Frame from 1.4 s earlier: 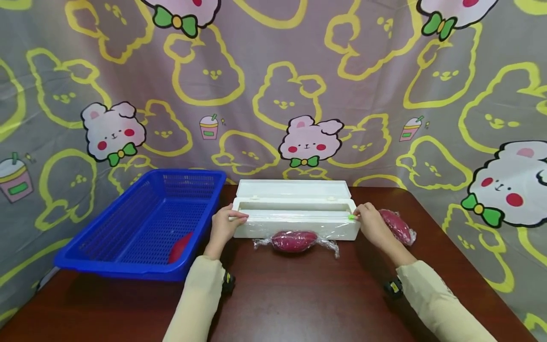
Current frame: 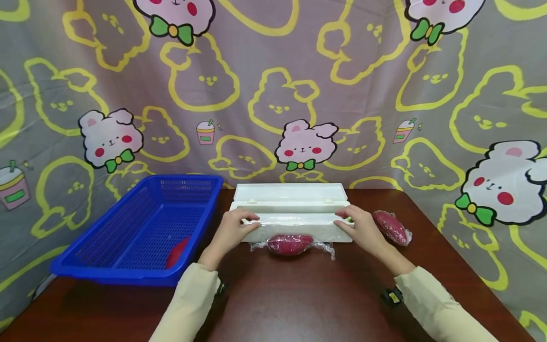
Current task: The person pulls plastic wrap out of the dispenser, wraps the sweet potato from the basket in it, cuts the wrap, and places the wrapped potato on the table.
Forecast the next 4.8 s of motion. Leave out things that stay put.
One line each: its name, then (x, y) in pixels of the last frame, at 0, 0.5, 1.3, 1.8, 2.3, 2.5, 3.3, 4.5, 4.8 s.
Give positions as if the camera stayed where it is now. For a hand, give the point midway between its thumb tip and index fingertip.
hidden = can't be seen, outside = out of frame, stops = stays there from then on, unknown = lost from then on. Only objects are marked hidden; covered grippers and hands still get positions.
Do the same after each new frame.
plastic-wrapped sweet potato: (290, 244) (291, 245) (293, 254) (296, 263) (300, 280) (301, 282) (301, 286) (302, 280) (302, 278)
left hand: (259, 222) (272, 245) (276, 258) (277, 271) (277, 285) (278, 287) (276, 290) (282, 283) (281, 281)
right hand: (335, 220) (312, 244) (313, 257) (317, 268) (325, 290) (323, 289) (319, 288) (325, 283) (318, 273)

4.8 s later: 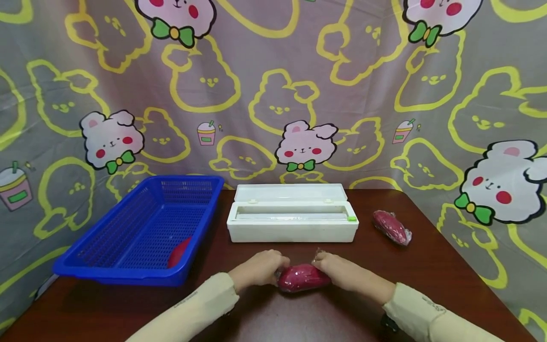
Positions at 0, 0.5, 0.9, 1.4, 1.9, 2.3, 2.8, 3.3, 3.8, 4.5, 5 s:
plastic-wrapped sweet potato: (303, 277) (304, 273) (304, 268) (303, 265) (303, 262) (312, 259) (340, 238) (362, 217) (368, 216) (365, 233) (367, 243)
left hand: (282, 281) (284, 269) (293, 270) (293, 267) (294, 263) (296, 260) (294, 262) (293, 267) (294, 267) (290, 255) (264, 228)
right hand: (319, 272) (314, 279) (311, 270) (312, 268) (315, 263) (326, 262) (355, 245) (374, 226) (375, 224) (368, 236) (364, 226)

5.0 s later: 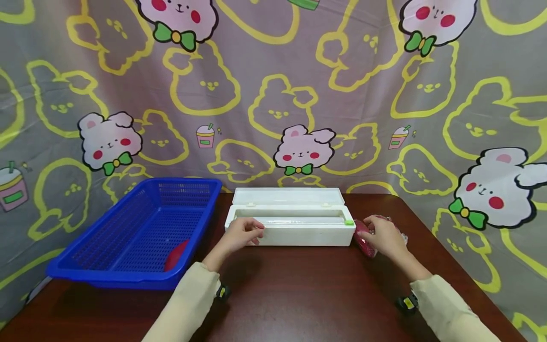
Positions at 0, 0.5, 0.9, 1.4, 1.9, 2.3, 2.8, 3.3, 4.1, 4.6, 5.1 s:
clear plastic wrap sheet: hidden hidden (291, 222) (292, 221) (291, 220) (290, 218) (289, 216) (290, 215) (289, 213) (289, 211) (290, 207)
left hand: (263, 231) (246, 219) (246, 223) (246, 225) (246, 219) (245, 218) (244, 214) (245, 208) (245, 202) (245, 198) (243, 194)
right hand: (361, 229) (339, 217) (337, 223) (338, 224) (336, 218) (333, 212) (333, 209) (333, 206) (334, 200) (334, 196) (338, 192)

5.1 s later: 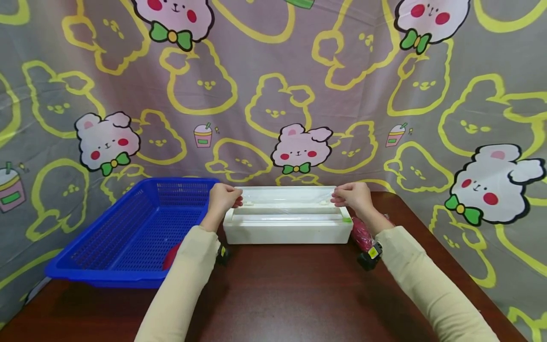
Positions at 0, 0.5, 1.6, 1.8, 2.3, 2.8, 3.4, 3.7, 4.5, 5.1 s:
clear plastic wrap sheet: (287, 205) (287, 202) (284, 197) (284, 196) (283, 195) (284, 191) (286, 187) (286, 185) (287, 181) (287, 178)
left hand: (240, 193) (240, 189) (234, 182) (234, 180) (233, 177) (233, 171) (234, 162) (234, 158) (232, 151) (232, 143)
right hand: (335, 190) (336, 187) (334, 177) (334, 175) (335, 170) (337, 165) (340, 159) (341, 156) (344, 148) (347, 142)

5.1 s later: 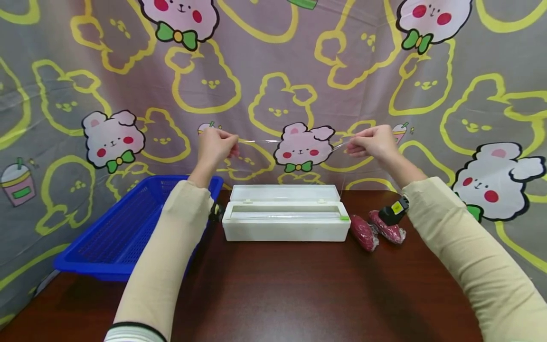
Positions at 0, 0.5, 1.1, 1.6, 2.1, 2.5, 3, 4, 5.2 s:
clear plastic wrap sheet: (290, 176) (291, 174) (294, 175) (295, 207) (293, 264) (293, 279) (291, 280) stops
left hand: (236, 140) (237, 133) (237, 144) (227, 206) (228, 281) (230, 300) (232, 310) (223, 305) (186, 229)
right hand: (349, 140) (354, 135) (357, 143) (375, 197) (370, 274) (364, 296) (354, 306) (348, 306) (349, 308)

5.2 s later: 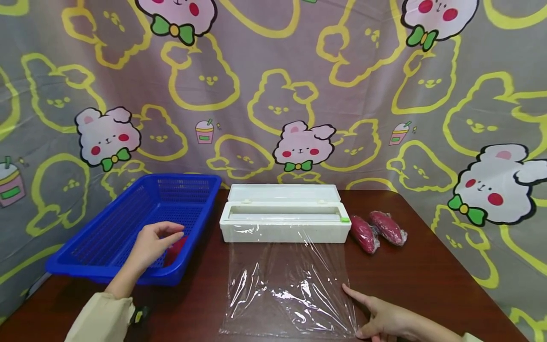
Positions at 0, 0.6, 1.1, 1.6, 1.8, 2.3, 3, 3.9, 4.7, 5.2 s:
bare red sweet potato: (177, 248) (177, 248) (177, 242) (178, 235) (178, 233) (175, 218) (218, 218) (289, 268) (296, 293) (293, 293)

